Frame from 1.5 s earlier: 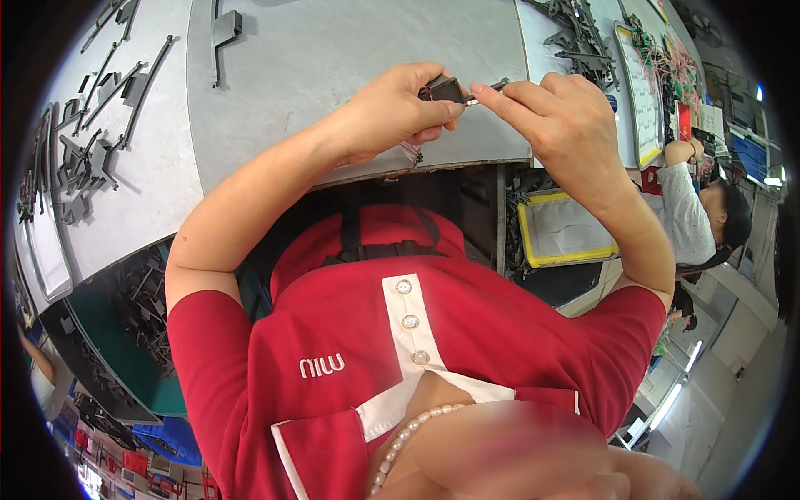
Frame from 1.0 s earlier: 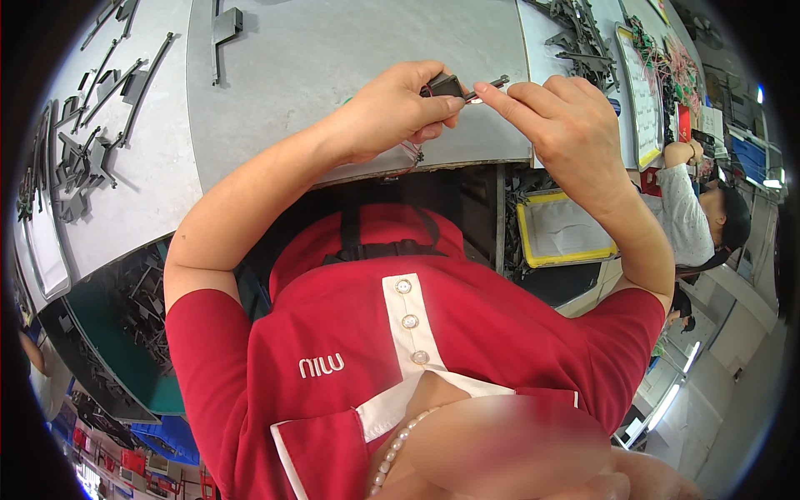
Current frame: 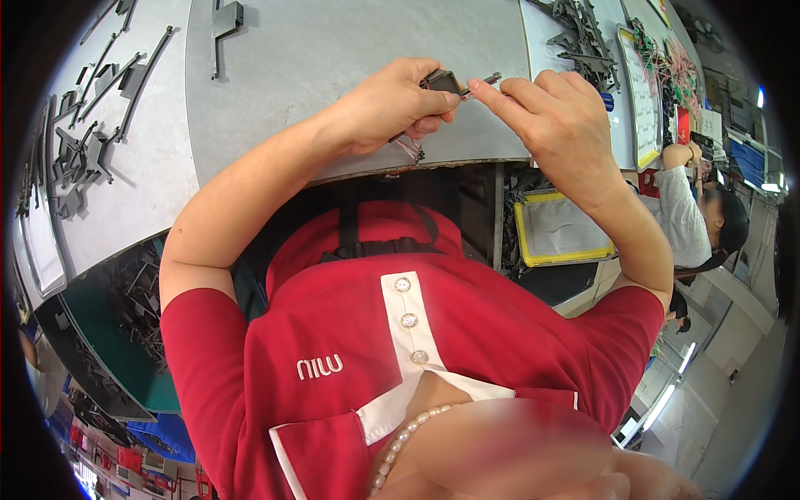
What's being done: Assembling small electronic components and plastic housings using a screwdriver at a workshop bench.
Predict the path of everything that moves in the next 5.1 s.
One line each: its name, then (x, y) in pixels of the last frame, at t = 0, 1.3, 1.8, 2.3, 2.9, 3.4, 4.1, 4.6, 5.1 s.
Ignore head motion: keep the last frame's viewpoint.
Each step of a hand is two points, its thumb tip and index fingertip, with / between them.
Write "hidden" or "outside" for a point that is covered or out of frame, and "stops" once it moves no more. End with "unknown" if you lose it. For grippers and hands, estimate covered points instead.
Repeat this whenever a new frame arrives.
dark gray housing strip with attached wired circuit: (441, 84) (438, 92) (440, 88) (439, 88) (439, 87) (442, 88) (481, 66) (522, 55) (549, 44)
blue-handled screwdriver: (606, 101) (579, 131) (593, 120) (584, 112) (574, 131) (567, 132) (502, 127) (551, 131) (604, 140)
left hand: (464, 101)/(455, 103) (454, 111)/(451, 108) (455, 106)/(452, 104) (455, 105)/(448, 104) (453, 104)/(448, 101) (447, 108)/(443, 106) (490, 81)/(501, 61) (522, 87)/(514, 51) (503, 72)/(498, 44)
right hand: (513, 111)/(489, 86) (491, 122)/(479, 99) (502, 116)/(485, 93) (499, 113)/(478, 89) (490, 118)/(479, 97) (482, 124)/(483, 118) (493, 127)/(490, 102) (539, 115)/(539, 95) (580, 110)/(588, 92)

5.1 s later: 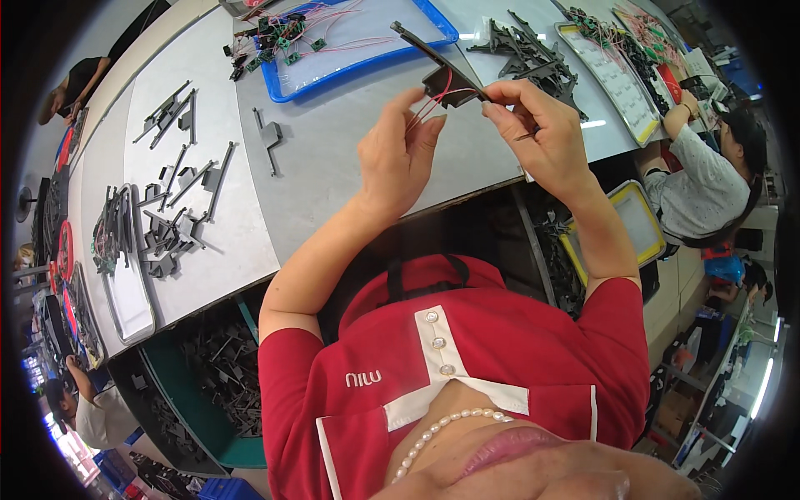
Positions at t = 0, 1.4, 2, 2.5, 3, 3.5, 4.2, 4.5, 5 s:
dark gray housing strip with attached wired circuit: (450, 82) (443, 69) (412, 60) (400, 60) (398, 65) (396, 68) (396, 76) (398, 78) (364, 83)
blue-handled screwdriver: (525, 121) (536, 84) (513, 68) (443, 110) (442, 123) (451, 106) (447, 106) (454, 102) (456, 125)
left hand: (437, 117)/(425, 100) (429, 101)/(428, 96) (414, 55)/(434, 51) (384, 58)/(410, 47) (376, 57)/(405, 46) (375, 63)/(404, 51) (381, 70)/(408, 59) (385, 77)/(417, 70) (354, 85)/(372, 77)
right hand: (493, 111)/(493, 97) (489, 86)/(476, 83) (472, 58)/(474, 44) (403, 104)/(402, 94) (408, 100)/(414, 95) (411, 97)/(404, 96) (407, 105)/(395, 95) (410, 104)/(397, 94) (431, 117)/(430, 110)

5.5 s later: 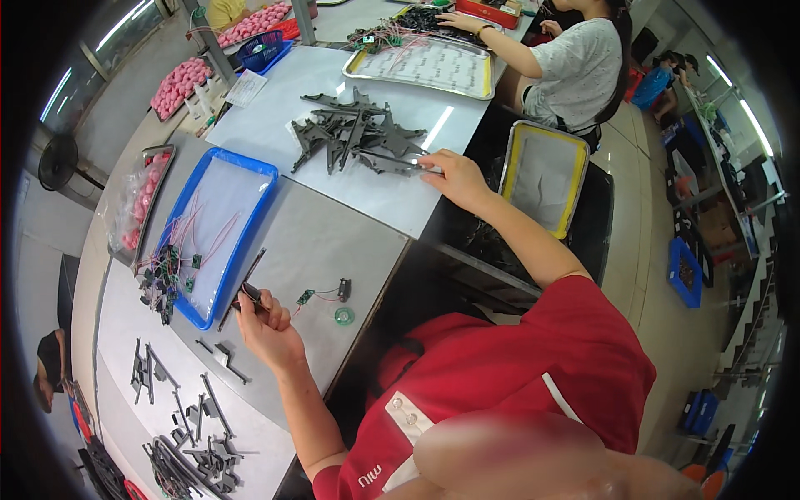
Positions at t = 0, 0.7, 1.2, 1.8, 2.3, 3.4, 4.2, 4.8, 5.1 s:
dark gray housing strip with attached wired circuit: (248, 292) (254, 303) (254, 304) (249, 308) (249, 308) (253, 307) (254, 307) (262, 300) (290, 293)
blue-handled screwdriver: (419, 166) (422, 170) (376, 182) (325, 197) (355, 220) (386, 214) (387, 209) (394, 221) (399, 230)
gray bat-shaped plastic cover: (390, 159) (375, 156) (320, 230) (345, 220) (335, 227) (350, 225) (350, 227) (353, 207) (324, 265)
left hand: (238, 296)/(248, 294) (252, 297)/(257, 297) (274, 286)/(266, 294) (265, 295)/(260, 305) (263, 297)/(263, 314) (268, 300)/(265, 305) (268, 297)/(264, 310) (282, 294)/(270, 297) (335, 300)/(295, 288)
right hand: (428, 173)/(426, 161) (405, 170)/(404, 174) (365, 197)/(369, 202) (328, 214)/(314, 194) (359, 231)/(361, 219) (383, 221)/(391, 213) (384, 223)/(390, 213) (395, 209)/(396, 200) (364, 240)/(359, 228)

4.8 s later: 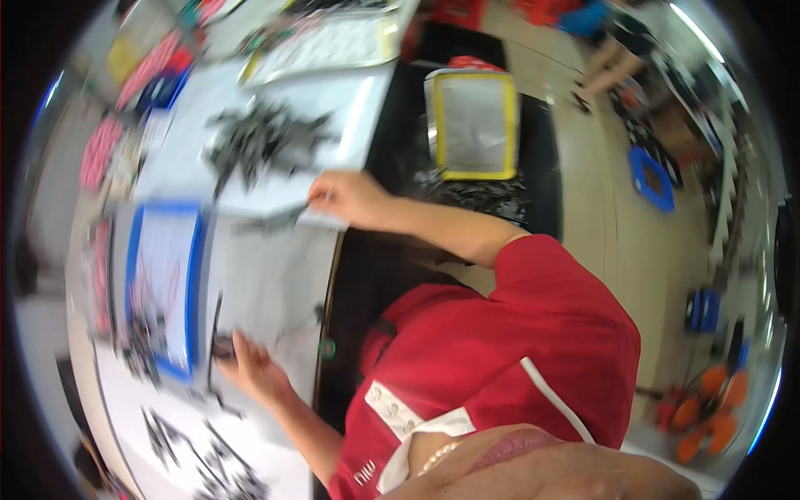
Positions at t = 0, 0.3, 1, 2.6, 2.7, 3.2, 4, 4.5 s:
dark gray housing strip with attached wired circuit: (222, 345) (242, 330) (250, 341) (269, 351) (270, 349) (272, 356) (268, 305) (269, 299)
blue-handled screwdriver: (314, 225) (317, 235) (306, 273) (292, 268) (280, 280) (280, 360) (260, 273) (264, 269)
gray bat-shaped plastic cover: (275, 221) (262, 292) (262, 349) (277, 355) (277, 354) (275, 355) (269, 298) (269, 289)
left hand: (237, 332)/(229, 338) (282, 324)/(247, 322) (272, 337)/(261, 336) (285, 339)/(272, 339) (286, 337)/(275, 335) (299, 325)/(292, 318) (275, 320)/(277, 311) (283, 324)/(274, 320)
right hand: (315, 209)/(315, 200) (290, 255)/(278, 247) (278, 295)/(263, 288) (282, 309)/(272, 300) (290, 313)/(270, 297) (269, 374)/(257, 370) (251, 305)/(253, 300) (246, 285)/(253, 290)

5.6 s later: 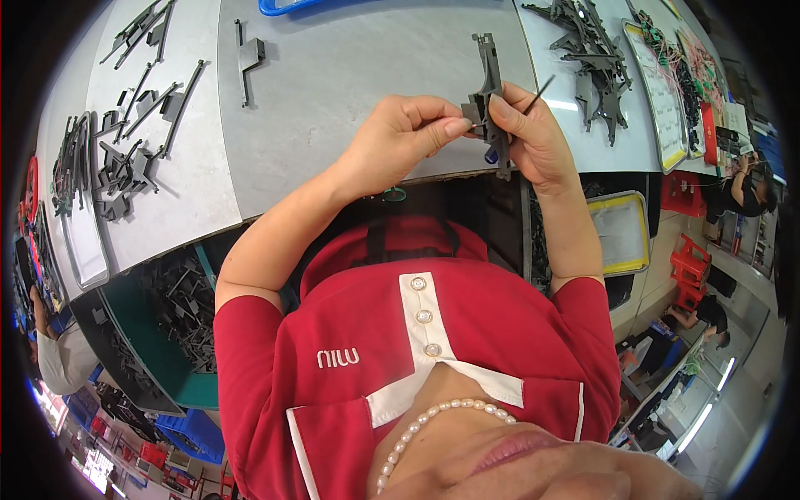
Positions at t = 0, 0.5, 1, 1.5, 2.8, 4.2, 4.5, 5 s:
dark gray housing strip with attached wired circuit: (481, 109) (455, 124) (441, 141) (426, 114) hidden (77, 157) stops
blue-handled screwdriver: (520, 116) (493, 142) (497, 168) (505, 143) (485, 100) (485, 112) (484, 109) outside
gray bat-shaped plastic cover: (495, 106) (462, 123) (447, 134) (426, 104) hidden (81, 156) stops
left hand: (465, 123)/(469, 131) (459, 119)/(459, 98) (438, 123)/(435, 106) (322, 112)/(333, 85) unknown
right hand: (495, 99)/(475, 99) (447, 143)/(456, 126) (453, 156)/(468, 138) (467, 138)/(487, 112) (499, 52)/(463, 41) (478, 70)/(459, 69) (469, 69)/(450, 71) outside

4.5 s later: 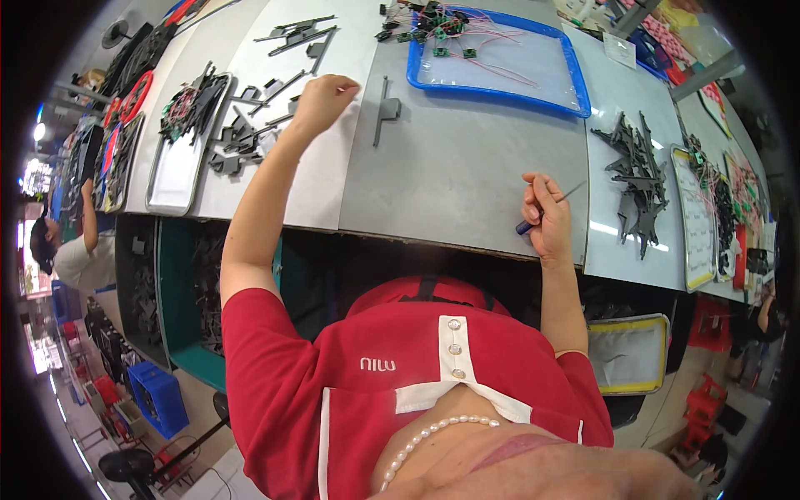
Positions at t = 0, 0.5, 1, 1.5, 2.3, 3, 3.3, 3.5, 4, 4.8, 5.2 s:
blue-handled screwdriver: (544, 210) (555, 99) (551, 19) (573, 80) (526, 175) (506, 165) (530, 145) (543, 160) (568, 146) (580, 144) (607, 148)
small circuit board with pink wires, speaker and battery holder: hidden (458, 43) (518, 17) (520, 67) (470, 167) (481, 164) (495, 174) (501, 186) (507, 186) (505, 178) (508, 184)
dark gray housing strip with box tab: (389, 109) (389, 109) (389, 109) (389, 109) (389, 109) (389, 109) (389, 109) (389, 109) (389, 117) (513, 115) (530, 145)
left hand: (353, 91)/(353, 87) (431, 59)/(433, 50) (449, 62)/(450, 50) (504, 87)/(501, 73) (454, 153)/(462, 144) (479, 147)/(487, 135) (481, 215)/(507, 209) (482, 242)/(506, 238) (402, 85)/(387, 78) (508, 66)/(516, 64) (555, 114)/(565, 123)
right hand: (540, 176)/(526, 175) (469, 44)/(472, 42) (518, 16)/(522, 15) (544, 59)/(528, 56) (497, 186)/(487, 163) (481, 147)/(465, 156) (505, 127)/(489, 128) (528, 116)/(516, 114) (538, 123)/(536, 113) (543, 126)/(532, 112) (566, 131)/(563, 124)

